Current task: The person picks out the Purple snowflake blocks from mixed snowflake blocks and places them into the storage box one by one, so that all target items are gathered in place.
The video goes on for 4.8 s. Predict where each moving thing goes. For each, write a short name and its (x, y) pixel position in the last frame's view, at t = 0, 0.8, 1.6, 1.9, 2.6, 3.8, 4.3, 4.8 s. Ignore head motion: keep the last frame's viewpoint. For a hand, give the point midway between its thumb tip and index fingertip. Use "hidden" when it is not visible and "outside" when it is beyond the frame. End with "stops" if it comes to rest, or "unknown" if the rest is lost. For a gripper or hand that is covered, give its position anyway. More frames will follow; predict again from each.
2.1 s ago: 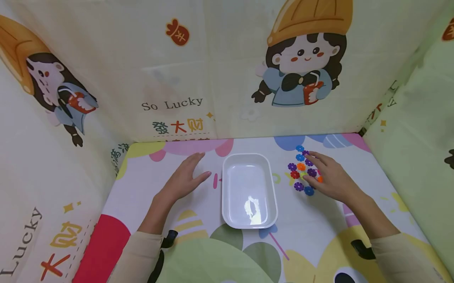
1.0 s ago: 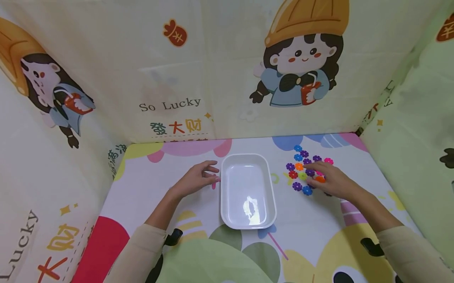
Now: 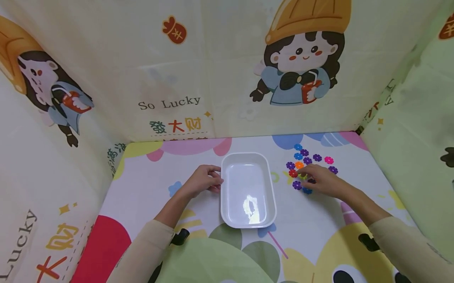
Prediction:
purple snowflake block: (297, 185) (297, 185) (296, 185) (295, 185) (295, 186) (283, 174) (267, 179) (251, 187)
right hand: (300, 182) (298, 186) (297, 187) (296, 188) (297, 187) (284, 174) (268, 179) (250, 190)

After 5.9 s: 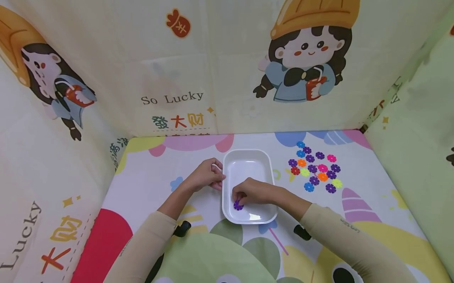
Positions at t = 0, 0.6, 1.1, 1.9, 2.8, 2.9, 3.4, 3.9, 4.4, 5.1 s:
right hand: (236, 206) (235, 209) (234, 210) (235, 208) (263, 192) (271, 189) (304, 184) (324, 185) (331, 191) (332, 191)

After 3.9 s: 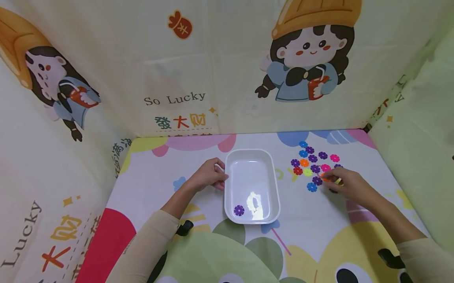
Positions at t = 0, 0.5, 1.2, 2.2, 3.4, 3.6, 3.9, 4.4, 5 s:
purple snowflake block: (333, 189) (333, 189) (333, 188) (333, 188) (319, 179) (312, 177) (303, 176) (284, 176) (259, 179)
right hand: (327, 185) (334, 191) (335, 191) (335, 191) (322, 180) (314, 179) (305, 177) (284, 177) (260, 181)

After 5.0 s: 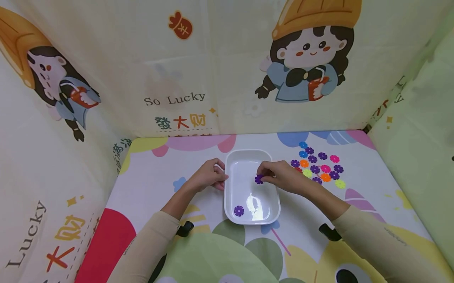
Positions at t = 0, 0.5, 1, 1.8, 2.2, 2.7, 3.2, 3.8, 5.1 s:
purple snowflake block: (259, 179) (246, 185) (241, 191) (237, 197) stops
right hand: (259, 181) (246, 187) (240, 192) (236, 197) (236, 198) (236, 198) (240, 195) (262, 184) (318, 181)

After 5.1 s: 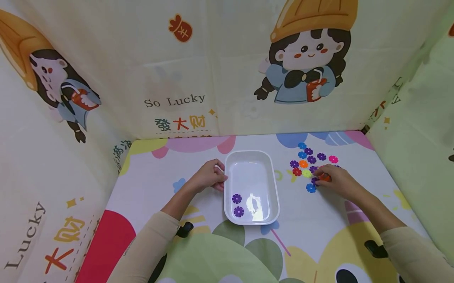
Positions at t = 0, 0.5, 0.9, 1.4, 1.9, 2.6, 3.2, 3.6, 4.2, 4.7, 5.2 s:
purple snowflake block: (315, 182) (315, 182) (316, 180) (317, 181) (316, 178) (296, 171) (273, 171) (258, 172) (243, 179) (238, 182) (236, 184)
right hand: (317, 181) (317, 183) (317, 183) (320, 183) (318, 180) (299, 172) (273, 172) (258, 173) (242, 180) (237, 182) (236, 184)

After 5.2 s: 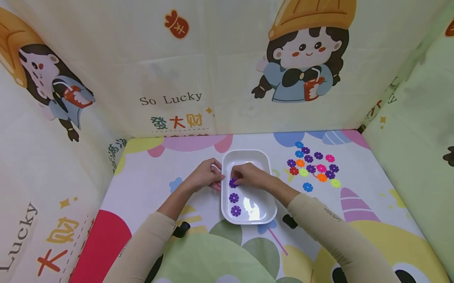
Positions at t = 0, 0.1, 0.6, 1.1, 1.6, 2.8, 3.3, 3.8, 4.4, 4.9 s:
right hand: (233, 183) (232, 183) (232, 185) (231, 185) (232, 184) (269, 165) (289, 158) (292, 159) stops

